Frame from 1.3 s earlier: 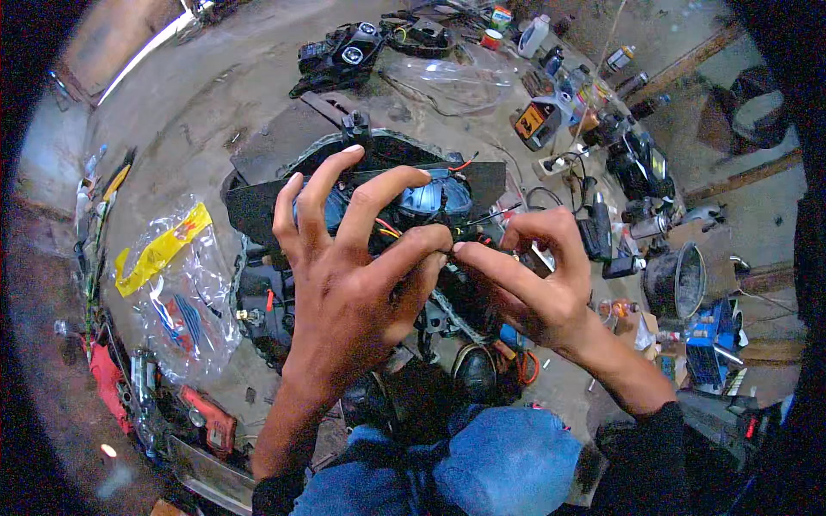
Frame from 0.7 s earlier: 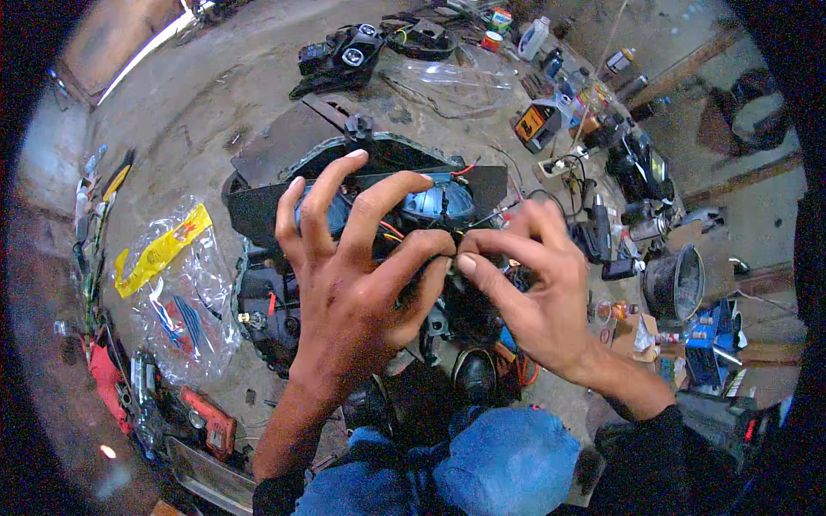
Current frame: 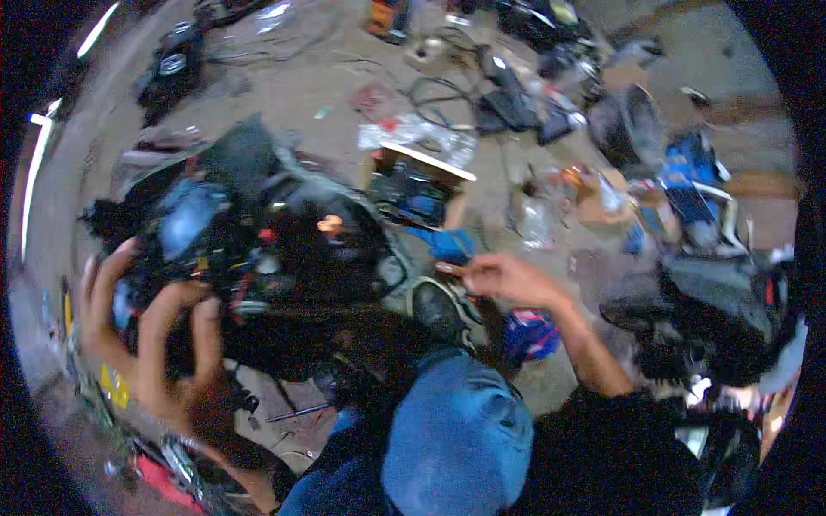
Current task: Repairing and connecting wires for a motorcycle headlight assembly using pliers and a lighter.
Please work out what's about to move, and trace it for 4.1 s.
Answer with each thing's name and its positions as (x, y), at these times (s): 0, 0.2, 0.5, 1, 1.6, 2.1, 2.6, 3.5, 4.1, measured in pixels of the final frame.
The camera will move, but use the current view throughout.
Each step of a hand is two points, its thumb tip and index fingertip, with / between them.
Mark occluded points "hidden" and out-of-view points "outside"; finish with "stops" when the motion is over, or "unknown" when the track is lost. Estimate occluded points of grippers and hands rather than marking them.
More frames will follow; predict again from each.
pliers with dark teal handles: hidden hidden hidden (559, 137) (390, 215) (381, 218) (393, 235) (377, 260) (392, 244)
left hand: (200, 295)/(194, 279) (255, 280)/(236, 262) (257, 281)/(241, 271) (266, 264)/(247, 259) (264, 259)/(247, 258) (266, 260)/(247, 255) (267, 261)/(251, 255) stops
right hand: (481, 296)/(475, 277) (496, 304)/(491, 275) (507, 285)/(504, 261) (584, 193)/(537, 77) (437, 186)/(335, 105) (425, 184)/(315, 107) (409, 271)/(353, 144) (365, 267)/(386, 234) (411, 225)/(430, 271)

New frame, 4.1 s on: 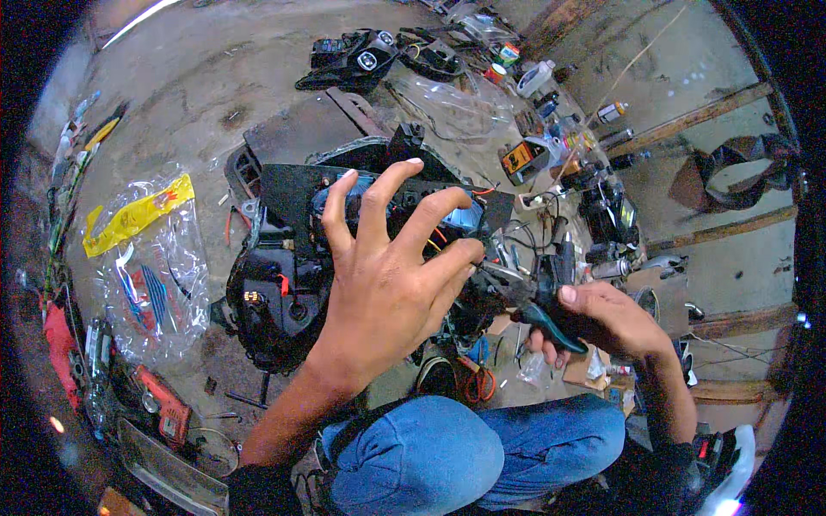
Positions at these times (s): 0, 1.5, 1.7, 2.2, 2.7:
pliers with dark teal handles: (528, 302) (525, 318) (521, 314) (562, 322) (469, 414)
left hand: (458, 270)/(463, 258) (450, 270)/(455, 258) (451, 269)/(456, 257) (449, 270)/(450, 259) (430, 275)/(441, 258)
right hand: (556, 294)/(532, 327) (541, 369)/(518, 299) (553, 314)/(520, 327) (585, 321)/(550, 323) (467, 408)/(468, 405)

